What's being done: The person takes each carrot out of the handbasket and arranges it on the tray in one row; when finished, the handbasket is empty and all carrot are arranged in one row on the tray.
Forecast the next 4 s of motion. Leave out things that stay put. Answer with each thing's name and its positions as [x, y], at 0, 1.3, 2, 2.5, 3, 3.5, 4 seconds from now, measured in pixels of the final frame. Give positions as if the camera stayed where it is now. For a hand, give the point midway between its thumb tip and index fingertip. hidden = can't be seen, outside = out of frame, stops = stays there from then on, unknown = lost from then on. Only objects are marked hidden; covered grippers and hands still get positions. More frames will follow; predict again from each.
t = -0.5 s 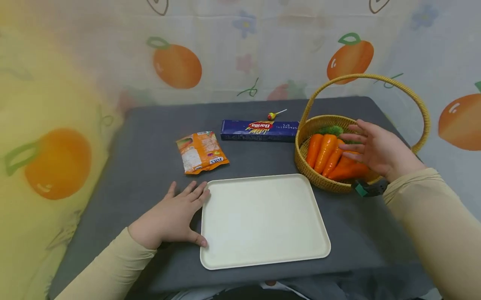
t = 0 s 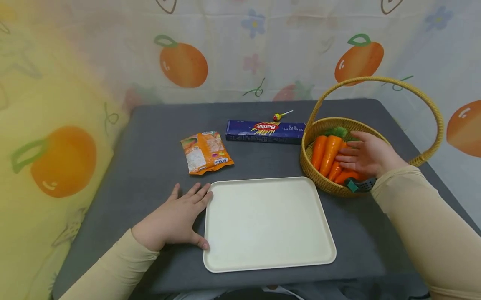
orange toy carrot: [331, 153] [324, 146] [287, 169] [240, 208] [215, 218] stops
right hand: [345, 136] [308, 134] [272, 150] [229, 186] [223, 197] [232, 194] [321, 125]

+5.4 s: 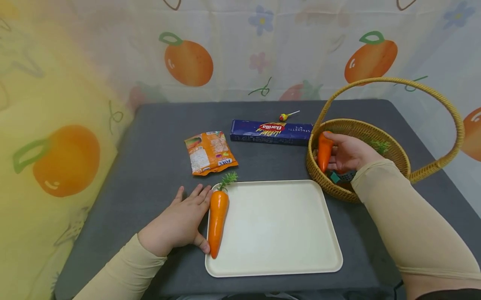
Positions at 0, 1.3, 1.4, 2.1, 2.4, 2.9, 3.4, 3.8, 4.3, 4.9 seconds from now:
orange toy carrot: [325, 152] [281, 204] [270, 208] [237, 224] [234, 230] stops
orange toy carrot: [352, 170] [352, 170] [352, 170] [352, 170] [352, 170] [352, 170] [352, 170] [352, 170] [348, 162] [330, 148]
right hand: [314, 138] [266, 183] [257, 187] [243, 202] [239, 208] [248, 202] [332, 143] [377, 131] [369, 143] [342, 133]

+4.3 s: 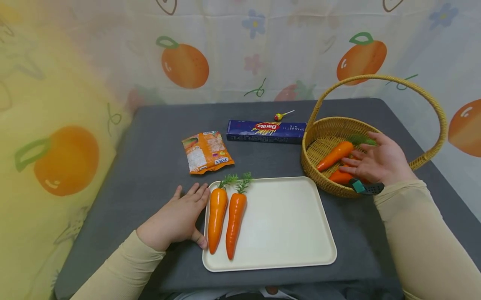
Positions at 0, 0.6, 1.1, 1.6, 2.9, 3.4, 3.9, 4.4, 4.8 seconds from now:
orange toy carrot: [336, 155] [322, 144] [321, 141] [328, 139] [253, 216] [248, 217] stops
right hand: [360, 140] [335, 131] [317, 122] [322, 118] [256, 193] [257, 201] [292, 167] [353, 118] [354, 126]

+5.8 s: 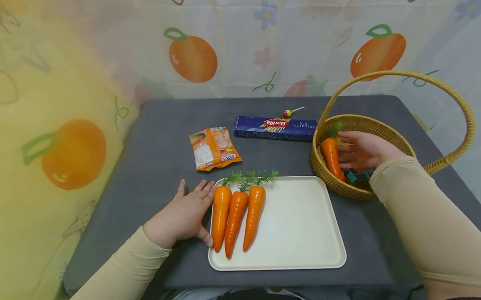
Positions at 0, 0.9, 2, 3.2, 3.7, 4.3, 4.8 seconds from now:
orange toy carrot: [332, 157] [333, 151] [350, 149] [278, 215] [269, 218] [272, 223] [272, 223]
right hand: [334, 134] [314, 139] [342, 124] [283, 184] [284, 189] [296, 191] [381, 154]

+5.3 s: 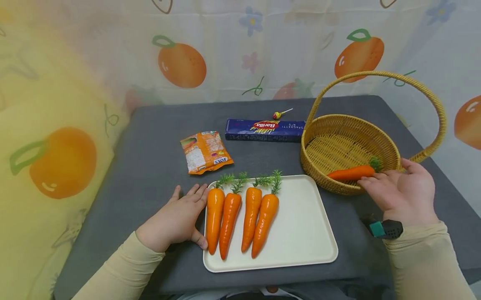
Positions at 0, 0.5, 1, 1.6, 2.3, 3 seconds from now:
orange toy carrot: [337, 159] [331, 152] [319, 140] [324, 137] [336, 139] [313, 197]

